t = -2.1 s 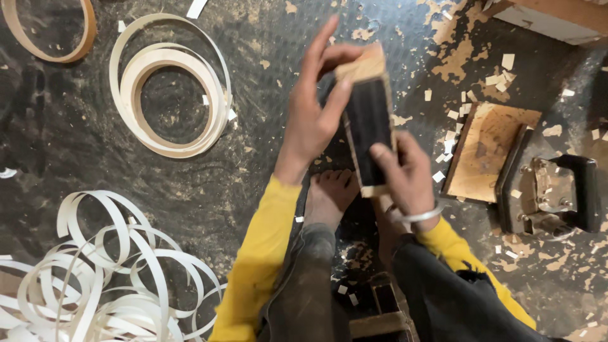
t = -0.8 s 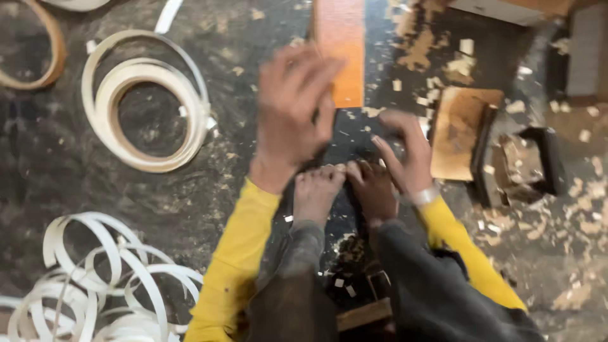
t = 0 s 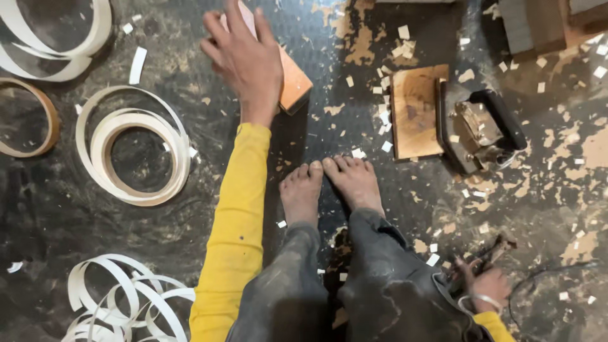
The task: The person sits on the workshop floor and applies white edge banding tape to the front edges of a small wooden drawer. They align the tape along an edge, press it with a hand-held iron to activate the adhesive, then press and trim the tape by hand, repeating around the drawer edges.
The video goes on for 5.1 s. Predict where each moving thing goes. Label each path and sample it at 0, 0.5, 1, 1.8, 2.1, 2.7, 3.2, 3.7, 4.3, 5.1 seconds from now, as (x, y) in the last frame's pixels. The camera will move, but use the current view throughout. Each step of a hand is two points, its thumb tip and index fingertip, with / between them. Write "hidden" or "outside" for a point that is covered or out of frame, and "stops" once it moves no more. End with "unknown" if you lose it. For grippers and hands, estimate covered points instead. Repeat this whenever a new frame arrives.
small wooden drawer: (275, 62) (283, 63) (295, 52) (292, 49) (287, 50) (249, 99) (277, 101) (315, 94) (303, 100) (303, 100)
hammer: (480, 262) (506, 183) (413, 69) (438, 78) (466, 107) hidden hidden hidden hidden hidden
left hand: (260, 16)/outside (266, 13)/(243, 5) (266, 18)/(261, 0) (269, 21)/outside (267, 15)/outside (246, 100)/(183, 78) (243, 117)/(223, 104) (250, 136)/(242, 122) (189, 161)/(183, 157) (223, 153)/(208, 150)
right hand: (454, 256)/(487, 267) (474, 226)/(470, 194) (365, 142)/(374, 146) (384, 142)/(379, 136) (432, 168)/(428, 159) (370, 174)/(371, 148) (332, 106)/(339, 83) (370, 111)/(382, 88) (379, 128)/(383, 111) (379, 137)/(376, 128)

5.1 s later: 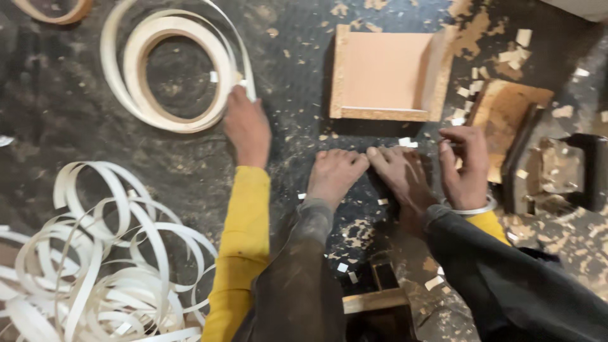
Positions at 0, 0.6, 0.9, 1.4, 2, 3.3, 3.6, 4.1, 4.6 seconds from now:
strip of white edge banding: hidden (301, 102) (331, 133) (366, 126) (370, 120) (377, 125) (376, 124) (379, 120) (358, 118)
clothes iron with black handle: (556, 166) (556, 166) (556, 166) (556, 166) (556, 166) (528, 172) (468, 147) (453, 132) (409, 120)
left hand: (261, 99)/(246, 90) (364, 133)/(364, 130) (376, 169)/(367, 170) (403, 139)/(408, 117) (396, 133)/(399, 113) (390, 134)/(397, 121) (392, 131)/(398, 119) (374, 129)/(374, 114) (345, 127)/(344, 112)
right hand: (440, 144)/(441, 133) (389, 147)/(395, 116) (399, 159)/(398, 135) (423, 136)/(429, 113) (425, 131)/(431, 116) (535, 172)/(564, 176) (474, 153)/(498, 142) (452, 132)/(484, 124) (407, 117)/(436, 107)

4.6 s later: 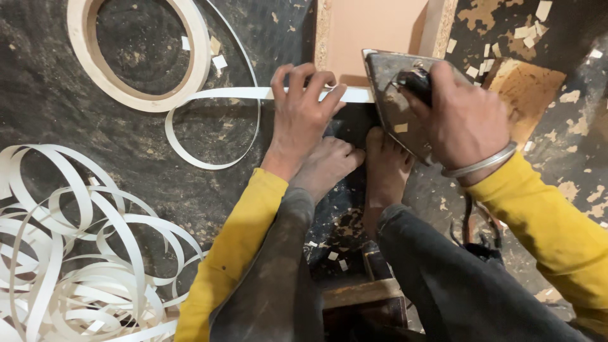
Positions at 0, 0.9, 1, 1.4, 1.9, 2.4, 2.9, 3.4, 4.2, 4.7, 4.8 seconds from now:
small wooden drawer: (380, 43) (380, 43) (380, 43) (380, 43) (380, 43) (380, 43) (380, 43) (380, 43) (380, 43) (375, 39) (366, 37)
strip of white edge banding: (353, 95) (412, 98) (417, 100) (362, 96) (369, 97) (389, 94) (391, 94) (385, 94) (371, 94) (359, 93) (351, 92)
clothes iron with black handle: (413, 100) (325, 76) (330, 76) (455, 103) (528, 149) (551, 163) stops
left hand: (339, 105)/(338, 89) (287, 104)/(288, 94) (288, 102)/(287, 95) (307, 100)/(292, 97) (309, 93)/(293, 88) (306, 81)/(290, 74) (313, 105)/(307, 81) (301, 92)/(302, 72) (290, 86)/(287, 86) (356, 32)/outside (341, 24)/outside
right hand: (408, 96)/(441, 85) (311, 78)/(323, 58) (306, 81)/(328, 63) (459, 106)/(485, 92) (493, 131)/(516, 101) (327, 97)/(320, 79) (329, 100)/(317, 78) (327, 109)/(317, 79) (319, 117)/(314, 86) (365, 61)/(388, 22) (361, 54)/(385, 15)

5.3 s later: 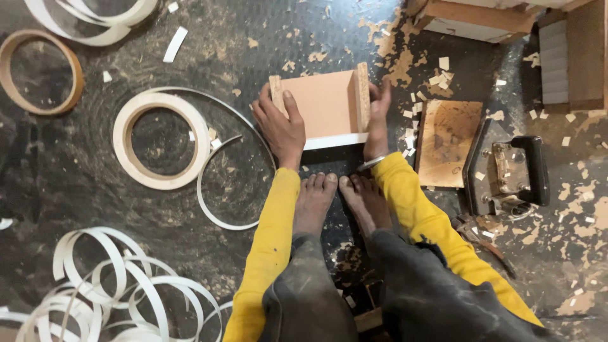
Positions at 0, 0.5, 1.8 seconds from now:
right hand: (372, 104)/(383, 78) (372, 137)/(371, 141) (371, 127)/(373, 130)

